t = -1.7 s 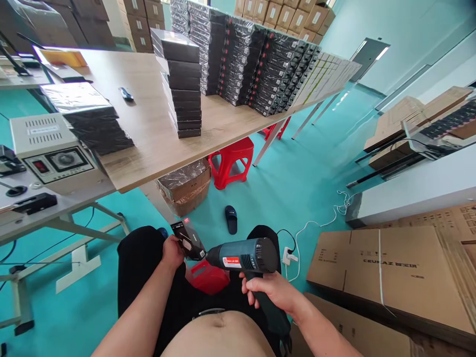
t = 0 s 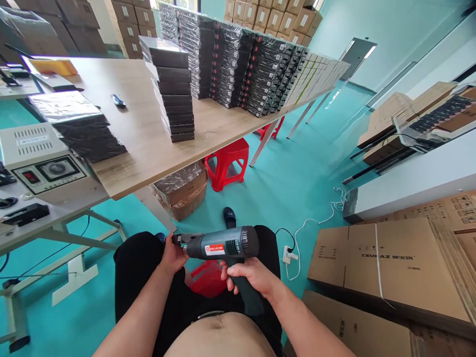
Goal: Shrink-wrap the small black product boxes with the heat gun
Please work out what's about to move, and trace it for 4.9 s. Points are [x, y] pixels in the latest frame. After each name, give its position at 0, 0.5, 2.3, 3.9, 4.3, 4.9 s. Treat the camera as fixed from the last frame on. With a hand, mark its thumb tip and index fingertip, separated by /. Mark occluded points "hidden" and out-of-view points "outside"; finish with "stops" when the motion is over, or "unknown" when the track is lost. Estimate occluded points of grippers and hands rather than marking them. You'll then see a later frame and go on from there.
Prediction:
dark teal heat gun: [225, 245] [251, 250] hidden [265, 234] [267, 240] [248, 243]
small black product box: [181, 241] hidden outside [155, 33] stops
small black product box: [65, 106] [65, 106] hidden [197, 242] [200, 246] [205, 251]
right hand: [229, 267]/[223, 263] [260, 270]/[248, 269] unknown

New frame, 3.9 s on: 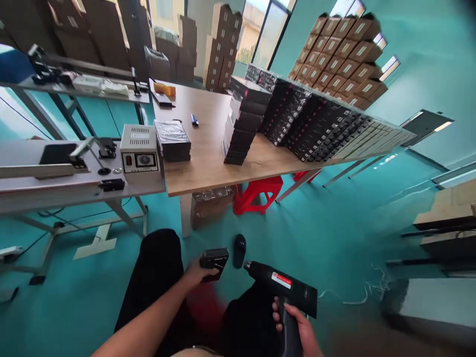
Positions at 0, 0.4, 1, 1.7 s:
dark teal heat gun: [285, 287] [289, 296] [267, 289] [289, 292]
small black product box: [214, 262] [215, 267] [217, 275] [217, 273]
right hand: [284, 303]/[276, 299] [291, 322]/[279, 316] [269, 316]/[260, 310] [292, 317]/[280, 310]

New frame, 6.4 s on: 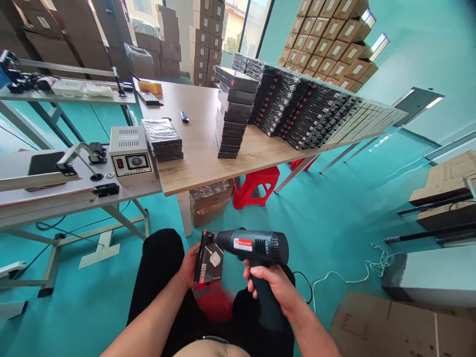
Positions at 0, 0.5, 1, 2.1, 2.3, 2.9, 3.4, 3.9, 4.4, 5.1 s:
dark teal heat gun: [254, 246] [241, 272] [263, 238] [257, 267] [255, 267] [257, 257] [249, 267] [269, 264] [274, 276] [265, 282]
small black product box: [210, 260] [209, 256] [209, 257] [200, 245] [199, 247] [201, 245] [202, 244] [205, 245] [203, 247] [202, 250]
left hand: [203, 244]/[214, 249] [204, 244]/[214, 247] [203, 245]/[214, 248] [195, 238]/[202, 243] [196, 238]/[202, 244] [197, 239]/[200, 243] [195, 238]/[200, 242] [196, 238]/[203, 239] [199, 253]/[203, 245] [199, 252]/[201, 249]
right hand: [252, 269]/[245, 265] [253, 310]/[249, 311] [259, 257]/[253, 253] [260, 291]/[251, 285] [256, 289]/[248, 284] [250, 285]/[242, 278] [253, 295]/[245, 287] [268, 284]/[259, 279] [277, 301]/[266, 294] [268, 313]/[257, 304]

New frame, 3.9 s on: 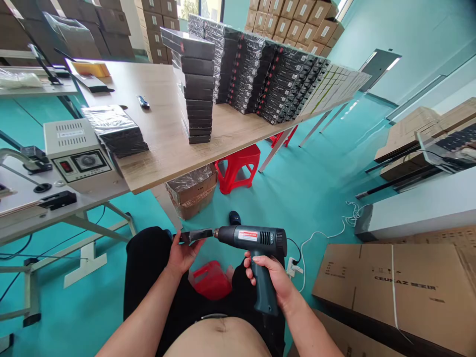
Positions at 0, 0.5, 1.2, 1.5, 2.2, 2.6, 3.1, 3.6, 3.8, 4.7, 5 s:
dark teal heat gun: [254, 240] [260, 249] [252, 257] [251, 250] [259, 236] [252, 232] [252, 235] [246, 258] [254, 263] [264, 243] [265, 239]
small black product box: [193, 236] [192, 238] [192, 241] [199, 247] [204, 254] [203, 254] [201, 251] [198, 246] [196, 245] [193, 244] [194, 242]
left hand: [182, 231]/[190, 231] [188, 245]/[191, 236] [188, 243]/[190, 240] [194, 246]/[197, 243] [197, 249]/[200, 246] [196, 248]/[197, 247] [194, 245]/[195, 244] [190, 244]/[189, 244] [189, 243]/[189, 242] [188, 234]/[199, 234] [182, 232]/[203, 231]
right hand: [255, 258]/[247, 255] [264, 271]/[254, 266] [257, 283]/[247, 277] [254, 275]/[245, 270] [260, 256]/[251, 253] [253, 255]/[245, 252] [254, 259]/[246, 256] [254, 286]/[245, 282] [261, 291]/[252, 286] [268, 266]/[259, 262] [270, 258]/[260, 255]

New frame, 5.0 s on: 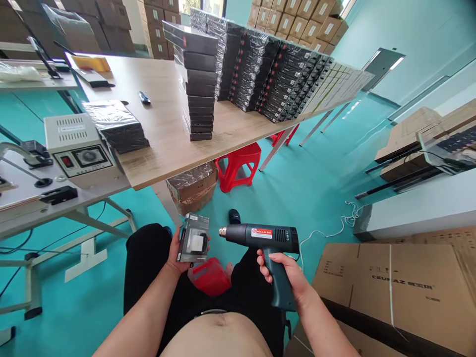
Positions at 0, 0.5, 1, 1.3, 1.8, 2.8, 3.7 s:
dark teal heat gun: [266, 237] [259, 233] [231, 242] [235, 222] [247, 215] [242, 250] [239, 242]
small black product box: [194, 239] [199, 246] [196, 245] [198, 247] [197, 242] [197, 240] [185, 234]
left hand: [183, 229]/[203, 229] [193, 233]/[208, 236] [193, 233]/[203, 236] [192, 232]/[205, 234] [189, 231]/[202, 232] [188, 230]/[199, 229] [186, 228]/[192, 231]
right hand: [270, 255]/[260, 252] [263, 250]/[254, 247] [242, 266]/[234, 265] [238, 249]/[232, 245] [245, 231]/[239, 230] [248, 276]/[241, 272] [242, 265]/[234, 262]

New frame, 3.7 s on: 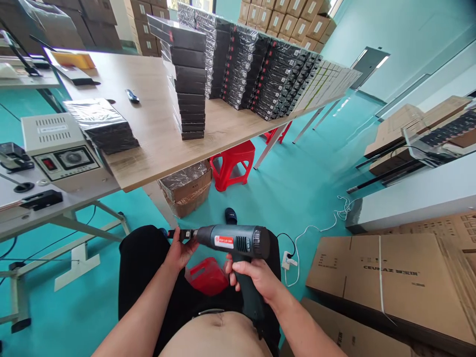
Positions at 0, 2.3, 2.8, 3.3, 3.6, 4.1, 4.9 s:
dark teal heat gun: [235, 241] [251, 252] [256, 235] [252, 232] [246, 259] [261, 241] [241, 253]
small black product box: [181, 235] [188, 239] [194, 247] [199, 255] [199, 244] [202, 239] [189, 243]
left hand: [182, 229]/[188, 232] [183, 240]/[186, 233] unknown
right hand: [238, 264]/[231, 261] [256, 277]/[248, 271] [257, 255]/[248, 251] [254, 253]/[245, 249] [255, 285]/[247, 281] [264, 262]/[256, 259] [250, 280]/[240, 274]

